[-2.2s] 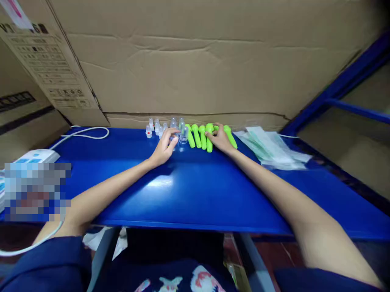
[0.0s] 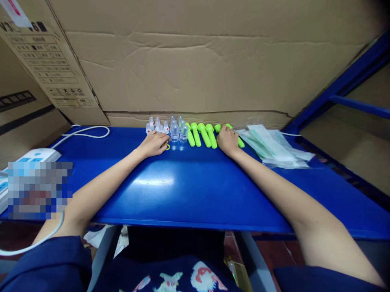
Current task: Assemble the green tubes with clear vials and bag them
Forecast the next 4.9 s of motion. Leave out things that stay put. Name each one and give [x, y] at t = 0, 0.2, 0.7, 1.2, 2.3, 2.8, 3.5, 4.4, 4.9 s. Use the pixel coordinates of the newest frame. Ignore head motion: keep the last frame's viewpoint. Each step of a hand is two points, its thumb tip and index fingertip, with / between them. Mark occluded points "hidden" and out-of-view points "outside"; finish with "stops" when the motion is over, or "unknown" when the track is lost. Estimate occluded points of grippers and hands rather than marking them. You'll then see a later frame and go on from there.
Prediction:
green plastic tube: [222, 135] [223, 134] [205, 130] [191, 145] [189, 148] stops
small yellow-green ring: hidden hidden [166, 133] [171, 134] [174, 139] stops
left hand: [167, 144]/[169, 143] [168, 139]/[170, 138] [164, 129]/[168, 126] [167, 130]/[172, 130] [177, 137]/[172, 137] [178, 139]/[176, 137] [178, 137]/[179, 136] [179, 138]/[176, 138] [177, 135]/[175, 138]
right hand: [221, 135]/[221, 128] [222, 133]/[222, 126] [204, 130]/[201, 117] [188, 145]/[181, 136] [187, 148]/[180, 140] stops

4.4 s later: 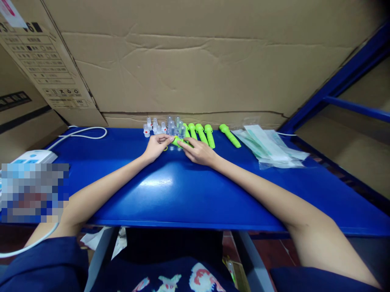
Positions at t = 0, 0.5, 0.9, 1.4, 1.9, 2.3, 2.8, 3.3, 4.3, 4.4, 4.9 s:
green plastic tube: [187, 148] [186, 148] [187, 148] [191, 154] [193, 156] [192, 154] [192, 155] [193, 154] [192, 158] stops
left hand: [176, 139]/[174, 139] [174, 136]/[172, 138] [179, 143]/[174, 140] [179, 148]/[173, 144] [180, 149]/[175, 146] [180, 146]/[177, 144] [181, 147]/[179, 142] [180, 145]/[178, 143] [181, 143]/[182, 138] stops

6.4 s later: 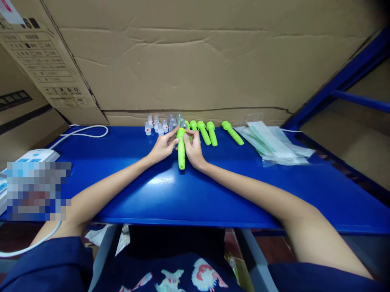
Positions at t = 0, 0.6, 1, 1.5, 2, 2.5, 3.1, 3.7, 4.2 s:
right hand: [184, 134]/[186, 132] [177, 137]/[178, 128] [177, 137]/[180, 130] [179, 136]/[180, 131] [179, 136]/[181, 132] [179, 135]/[178, 126] [177, 144]/[179, 123] [182, 146]/[185, 125] [182, 146]/[184, 128]

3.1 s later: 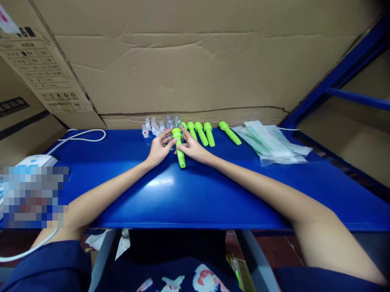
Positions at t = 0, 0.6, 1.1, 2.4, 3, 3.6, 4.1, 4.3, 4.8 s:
left hand: [179, 140]/[174, 128] [183, 145]/[181, 133] [183, 145]/[179, 134] [182, 145]/[180, 134] [182, 145]/[180, 134] [182, 145]/[179, 134] [182, 145]/[180, 135] [181, 144]/[179, 133] [182, 144]/[181, 137]
right hand: [174, 146]/[176, 125] [179, 148]/[182, 127] [179, 148]/[181, 130] [179, 148]/[180, 129] [180, 148]/[179, 130] [179, 149]/[181, 131] stops

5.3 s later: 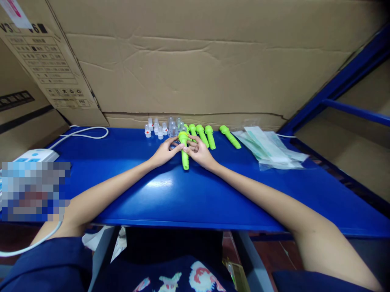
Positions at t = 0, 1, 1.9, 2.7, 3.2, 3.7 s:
green plastic tube: [184, 151] [184, 151] [184, 151] [186, 143] stops
left hand: [184, 145]/[183, 138] [184, 145]/[184, 140] [182, 143]/[182, 142] [180, 143]/[180, 134] [180, 144]/[181, 143] [180, 145]/[180, 146]

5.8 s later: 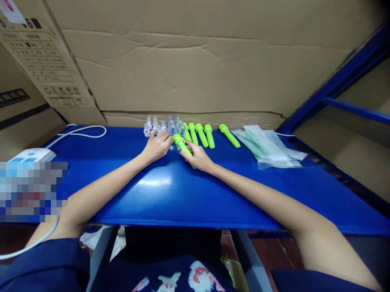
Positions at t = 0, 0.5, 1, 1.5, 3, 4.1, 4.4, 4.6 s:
left hand: [172, 141]/[171, 144] [173, 141]/[170, 146] [173, 142]/[170, 146] [177, 142]/[176, 138] [179, 144]/[182, 138] [176, 144]/[179, 137] stops
right hand: [180, 152]/[178, 141] [180, 153]/[180, 143] [180, 152]/[181, 142] [181, 149]/[183, 138] [181, 149]/[184, 136] [180, 147]/[182, 138] [179, 151]/[182, 145] [180, 150]/[182, 144]

